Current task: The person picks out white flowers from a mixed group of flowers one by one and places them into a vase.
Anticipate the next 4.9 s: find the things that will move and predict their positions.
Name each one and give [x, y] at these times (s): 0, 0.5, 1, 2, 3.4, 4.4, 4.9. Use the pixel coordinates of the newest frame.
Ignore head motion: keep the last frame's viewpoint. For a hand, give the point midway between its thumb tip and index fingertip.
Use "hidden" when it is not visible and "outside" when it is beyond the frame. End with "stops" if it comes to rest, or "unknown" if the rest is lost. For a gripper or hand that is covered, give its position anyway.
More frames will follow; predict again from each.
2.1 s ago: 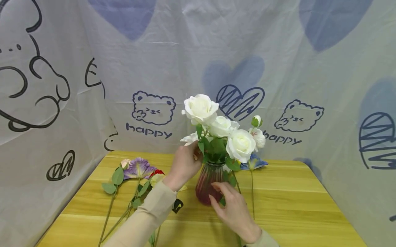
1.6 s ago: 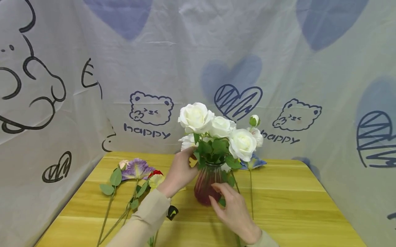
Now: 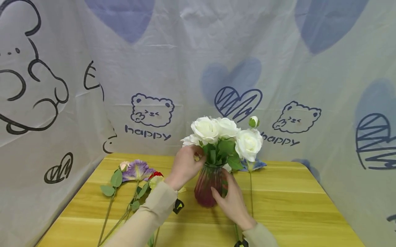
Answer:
white rose with leafy stem: [205, 137] [206, 136] [203, 138] [181, 133] stops
purple ribbed glass vase: [209, 185] [209, 185] [209, 185] [210, 185] [193, 188] stops
left hand: [203, 154] [204, 153] [203, 154] [182, 171] [173, 182] [178, 212] [175, 212]
right hand: [214, 174] [214, 174] [214, 174] [214, 175] [201, 188] [225, 212] [223, 214]

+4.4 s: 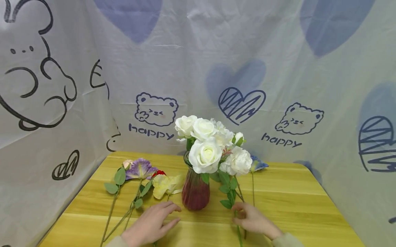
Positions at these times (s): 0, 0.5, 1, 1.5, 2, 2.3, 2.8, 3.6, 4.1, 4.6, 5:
white rose with leafy stem: [229, 189] [229, 189] [228, 189] [228, 189] [227, 187] [233, 186] [256, 169] [291, 118] [297, 107] [252, 113] [239, 120]
purple ribbed glass vase: [196, 187] [196, 187] [196, 187] [196, 187] [197, 187] [200, 187] [208, 185] stops
left hand: [181, 210] [178, 210] [178, 201] [190, 178] [197, 174] [201, 175] [208, 174] [199, 178] [198, 185] stops
right hand: [228, 211] [226, 213] [227, 210] [230, 201] [231, 203] [235, 197] [247, 179] [255, 152] [246, 143] [227, 146] [220, 150]

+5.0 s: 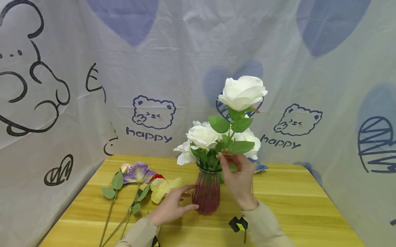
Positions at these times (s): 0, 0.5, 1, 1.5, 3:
white rose with leafy stem: [236, 122] [225, 130] [223, 135] [223, 135] hidden
right hand: [218, 153] [213, 159] [212, 162] [216, 153] unknown

